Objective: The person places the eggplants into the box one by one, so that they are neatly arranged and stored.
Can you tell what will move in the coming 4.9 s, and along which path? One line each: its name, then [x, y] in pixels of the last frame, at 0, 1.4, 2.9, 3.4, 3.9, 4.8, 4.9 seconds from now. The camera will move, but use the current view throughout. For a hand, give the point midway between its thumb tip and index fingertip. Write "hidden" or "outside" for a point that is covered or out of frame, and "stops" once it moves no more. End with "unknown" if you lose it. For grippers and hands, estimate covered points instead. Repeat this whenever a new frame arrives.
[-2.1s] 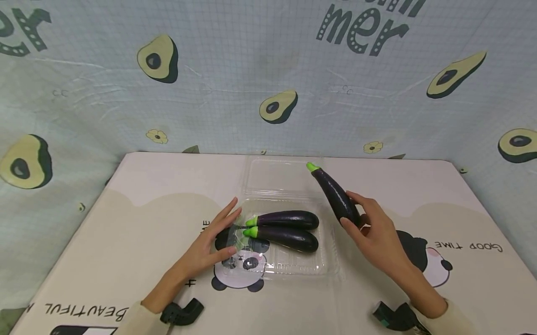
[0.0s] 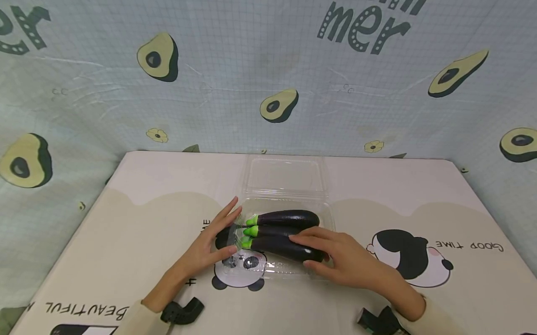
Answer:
right hand: [294, 252] [293, 253] [298, 230] [322, 192] [332, 172] [324, 180] [324, 181]

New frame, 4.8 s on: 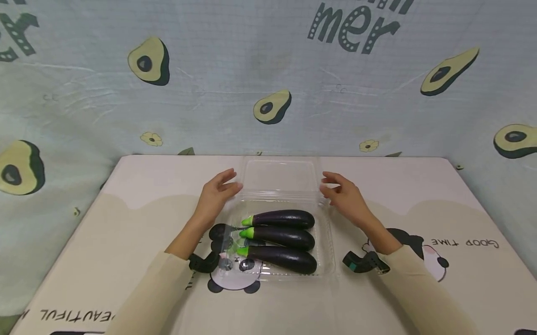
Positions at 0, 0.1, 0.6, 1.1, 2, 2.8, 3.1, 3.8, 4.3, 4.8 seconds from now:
left hand: [233, 178] [233, 178] [236, 179] [232, 176] [227, 174] [224, 178] [221, 182] [216, 196] [214, 209] [215, 216]
right hand: [318, 181] [319, 181] [319, 181] [322, 177] [327, 174] [329, 181] [331, 186] [334, 204] [339, 214] [340, 222]

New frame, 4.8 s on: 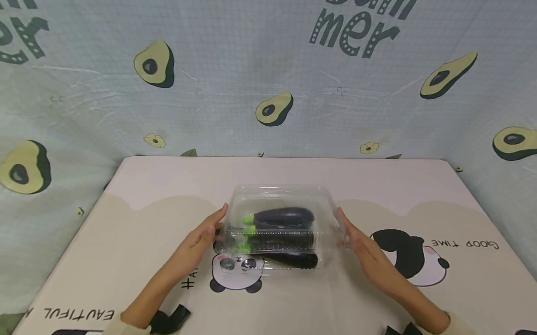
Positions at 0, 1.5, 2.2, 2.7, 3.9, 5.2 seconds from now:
left hand: [218, 216] [224, 226] [224, 246] [225, 250] [226, 245] [225, 246]
right hand: [341, 222] [332, 235] [333, 235] [332, 244] [329, 241] [328, 240]

